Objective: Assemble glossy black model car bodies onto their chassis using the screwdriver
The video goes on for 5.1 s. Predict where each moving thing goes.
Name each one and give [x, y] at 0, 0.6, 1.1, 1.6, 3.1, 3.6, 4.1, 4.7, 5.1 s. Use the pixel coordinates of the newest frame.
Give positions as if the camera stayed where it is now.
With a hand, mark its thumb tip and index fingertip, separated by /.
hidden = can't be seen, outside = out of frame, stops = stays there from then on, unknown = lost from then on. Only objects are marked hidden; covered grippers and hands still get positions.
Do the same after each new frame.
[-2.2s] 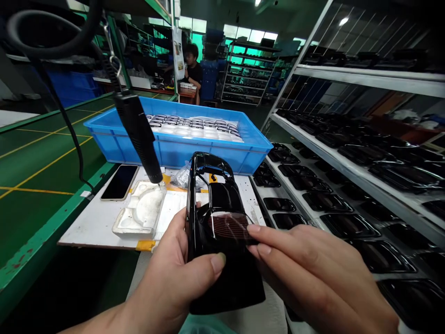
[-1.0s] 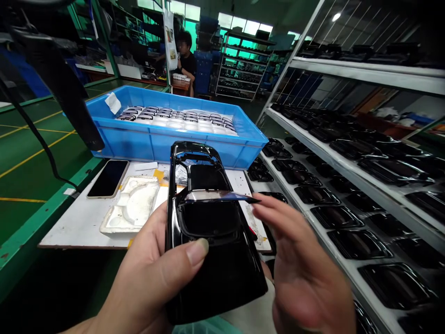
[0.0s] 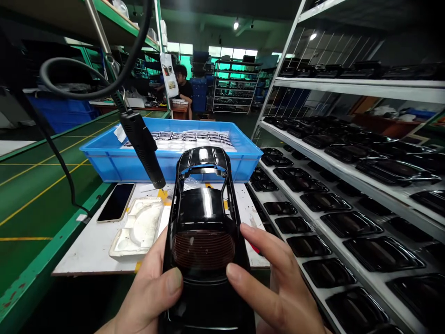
glossy black model car body: [204, 234] [212, 234] [215, 235] [214, 242] [203, 243] [206, 246] [209, 245] [213, 249] [217, 248]
tinted striped rear window piece: [203, 250] [209, 272] [211, 269] [212, 268] [210, 260] [211, 266] [210, 268] [210, 270] [215, 286]
left hand: [188, 258]/[203, 225] [211, 280]/[212, 228] [212, 266]/[215, 225] [216, 267]/[211, 226] [192, 283]/[208, 229] [194, 281]/[208, 234] [193, 270]/[210, 230] [205, 266]/[214, 244] [209, 283]/[210, 233]
right hand: outside/[232, 275] [238, 268]/[236, 238] [237, 255]/[235, 238] [238, 245]/[236, 248] [243, 280]/[246, 294] [231, 283]/[239, 306] unknown

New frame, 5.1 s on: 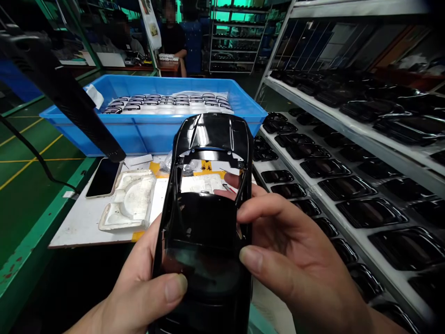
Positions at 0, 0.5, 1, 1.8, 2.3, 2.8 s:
tinted striped rear window piece: [203, 267] [207, 268] [207, 259] [200, 249] [207, 249] [212, 246]
left hand: [194, 266]/[200, 205] [202, 274]/[201, 211] [203, 262]/[205, 205] [192, 256]/[203, 214] [217, 268]/[204, 214] [217, 270]/[205, 216]
right hand: [239, 250]/[239, 221] [226, 246]/[246, 230] [242, 232]/[241, 225] [246, 208]/[232, 198] [213, 226]/[227, 217] [215, 224]/[242, 224]

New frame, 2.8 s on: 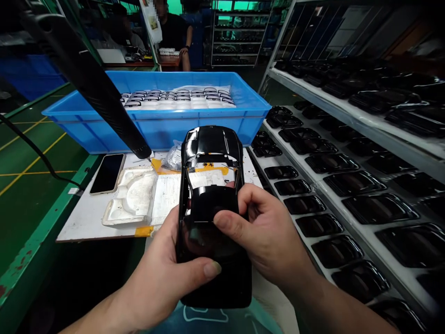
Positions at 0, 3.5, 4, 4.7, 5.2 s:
glossy black model car body: [213, 214] [210, 219] [213, 228] [209, 221] [213, 223]
tinted striped rear window piece: [211, 241] [203, 266] [204, 257] [205, 247] [212, 255]
left hand: [217, 265]/[206, 212] [198, 299]/[205, 300] [200, 286]/[212, 213] [207, 282]/[208, 220] [221, 301]/[211, 214]

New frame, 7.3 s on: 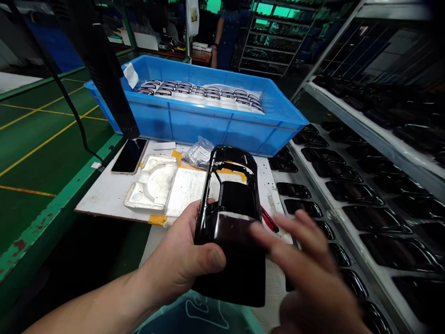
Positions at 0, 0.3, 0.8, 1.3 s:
tinted striped rear window piece: [234, 231] [229, 229] [238, 241] [237, 242]
left hand: [227, 250]/[228, 204] [238, 246]/[223, 205] [240, 257]/[232, 207] [249, 258]/[232, 208]
right hand: outside/[251, 250] outside/[283, 252] outside/[308, 269] [272, 254]/[280, 211]

